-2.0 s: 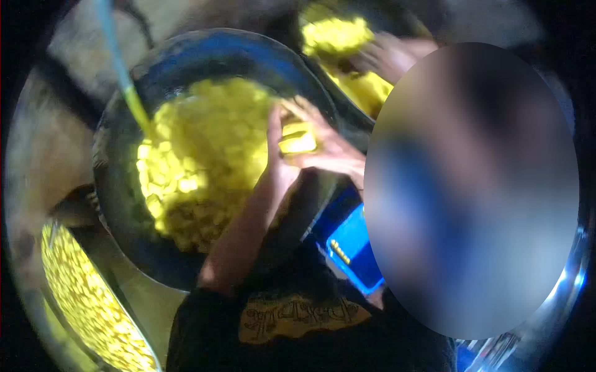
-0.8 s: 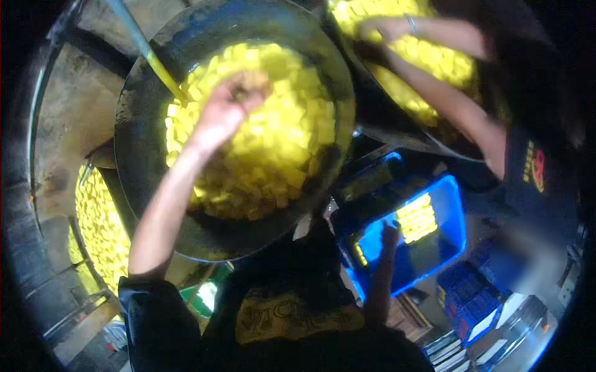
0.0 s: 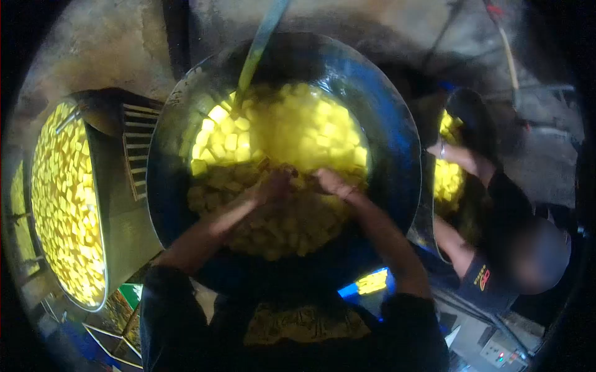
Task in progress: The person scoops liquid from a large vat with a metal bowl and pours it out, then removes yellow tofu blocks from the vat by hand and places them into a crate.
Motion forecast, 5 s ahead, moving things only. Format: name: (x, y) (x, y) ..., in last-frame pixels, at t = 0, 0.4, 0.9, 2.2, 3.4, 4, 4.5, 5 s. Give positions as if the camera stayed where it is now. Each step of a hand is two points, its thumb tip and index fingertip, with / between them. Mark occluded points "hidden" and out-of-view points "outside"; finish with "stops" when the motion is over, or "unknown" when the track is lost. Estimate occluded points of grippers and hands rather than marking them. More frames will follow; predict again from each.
stack of yellow tofu blocks: hidden hidden (288, 149) (278, 150) (322, 292) hidden hidden hidden
left hand: (293, 189)/(294, 174) (279, 180)/(278, 174) (276, 145)/(283, 143) (263, 138)/(276, 134) (384, 274)/(398, 250) (345, 222)/(341, 193) (292, 219)/(295, 210) (302, 185)/(302, 170)
right hand: (315, 179)/(312, 173) (266, 128)/(269, 117) (298, 145)/(298, 133) (297, 147)/(295, 129) (328, 289)/(331, 286) (368, 284)/(371, 280) (316, 187)/(319, 184) (321, 145)/(324, 143)

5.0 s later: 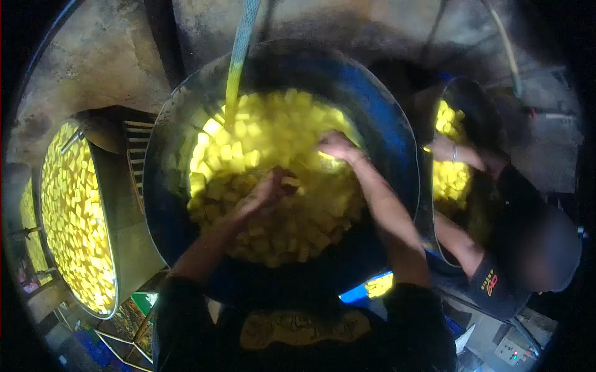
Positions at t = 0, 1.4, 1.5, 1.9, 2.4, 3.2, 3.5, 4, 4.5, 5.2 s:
stack of yellow tofu blocks: (290, 181) (270, 164) (271, 170) (271, 167) (379, 224) (330, 276) hidden hidden hidden hidden
left hand: (295, 192)/(296, 178) (252, 157)/(268, 148) (254, 161)/(268, 152) (259, 157)/(272, 150) (367, 186)/(390, 192) (383, 273)/(402, 250) (387, 271)/(391, 239) (286, 219)/(288, 207) (280, 193)/(278, 182) (264, 156)/(266, 144)
right hand: (313, 151)/(318, 149) (251, 136)/(260, 127) (249, 129)/(257, 116) (286, 142)/(283, 129) (371, 241)/(381, 211) (337, 264)/(340, 268) (338, 270)/(343, 267) (397, 273)/(402, 265) (297, 191)/(294, 182) (274, 134)/(276, 125)

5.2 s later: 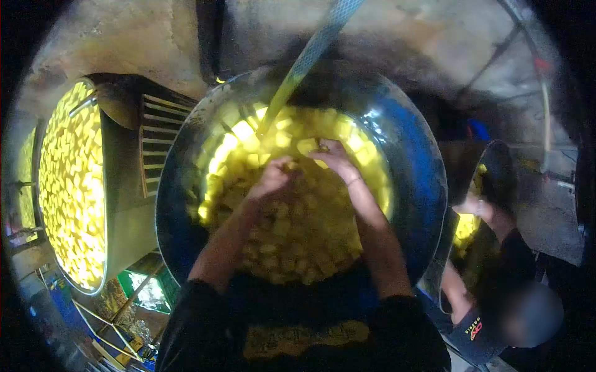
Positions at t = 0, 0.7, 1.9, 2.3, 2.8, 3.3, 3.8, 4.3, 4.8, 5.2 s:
stack of yellow tofu blocks: (292, 165) (296, 165) (290, 192) (315, 194) (421, 340) (345, 322) hidden hidden hidden hidden
left hand: (292, 174)/(297, 161) (283, 157)/(297, 152) (276, 182)/(290, 179) (294, 169)/(316, 166) (435, 310)/(440, 304) (374, 323)/(393, 302) (387, 321)/(392, 292) (313, 257)/(300, 248) (311, 242)/(314, 229) (327, 180)/(323, 169)
right hand: (308, 154)/(311, 143) (289, 173)/(301, 152) (286, 148)/(288, 134) (316, 217)/(323, 189) (403, 354)/(426, 331) (348, 319)/(346, 317) (331, 308)/(336, 304) (378, 313)/(386, 305) (324, 225)/(324, 215) (325, 148)/(331, 138)

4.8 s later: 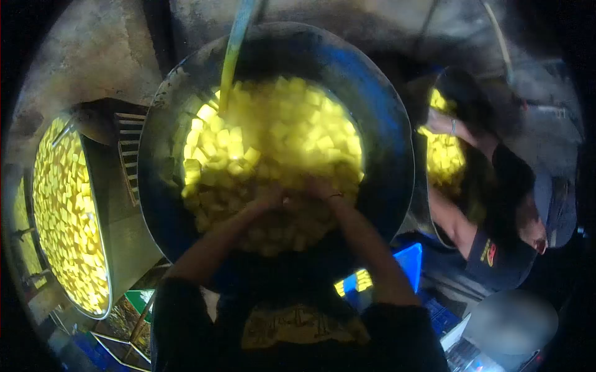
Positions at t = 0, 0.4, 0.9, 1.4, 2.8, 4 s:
stack of yellow tofu blocks: hidden hidden (276, 126) (266, 135) (426, 320) (345, 264)
left hand: (293, 202)/(293, 190) (295, 141)/(289, 132) (265, 123)/(269, 119) (254, 126)/(264, 118) (418, 278)/(432, 240) (374, 261)/(391, 237)
right hand: (304, 186)/(303, 177) (284, 111)/(289, 101) (285, 127)/(281, 115) (259, 121)/(266, 107) (425, 321)/(429, 296) (344, 254)/(347, 254)

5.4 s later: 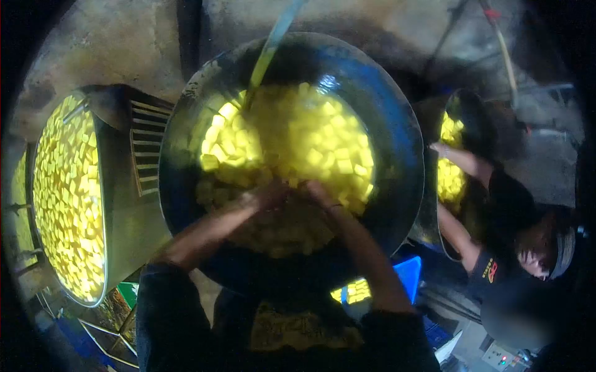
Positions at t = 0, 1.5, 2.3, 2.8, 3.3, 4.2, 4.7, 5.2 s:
stack of yellow tofu blocks: hidden (279, 154) (294, 165) (422, 252) (352, 296) hidden hidden hidden
left hand: (283, 195)/(288, 192) (255, 144)/(268, 135) (262, 146)/(282, 133) (413, 214)/(425, 225) (381, 276)/(393, 248) (282, 216)/(282, 202) (285, 203)/(285, 198) (261, 146)/(264, 156)
right hand: (301, 187)/(299, 181) (262, 135)/(269, 123) (295, 179)/(292, 149) (429, 267)/(427, 233) (353, 296)/(349, 290) (396, 263)/(405, 256) (307, 191)/(306, 183) (305, 138)/(297, 126)

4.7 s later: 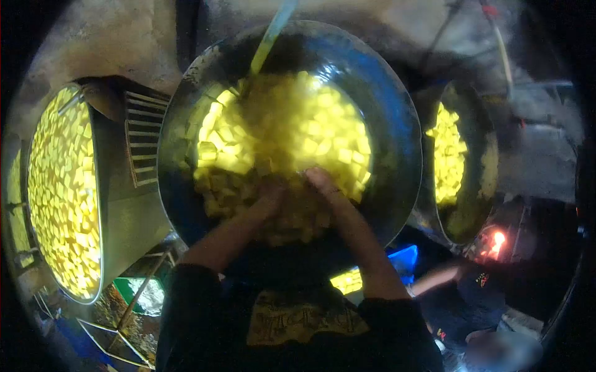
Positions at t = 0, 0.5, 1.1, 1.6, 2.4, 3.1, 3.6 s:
stack of yellow tofu blocks: hidden hidden (289, 123) (288, 130) (251, 127) (439, 276) (341, 293)
left hand: (282, 191)/(282, 185) (261, 132)/(263, 143) (269, 116)/(276, 113) (276, 121)/(288, 116) (242, 116)/(254, 107) (450, 233)/(449, 256) (405, 272)/(423, 258)
right hand: (305, 179)/(303, 171) (303, 125)/(296, 113) (300, 129)/(299, 114) (282, 127)/(282, 108) (306, 128)/(299, 114) (437, 287)/(443, 254) (335, 292)/(334, 287)

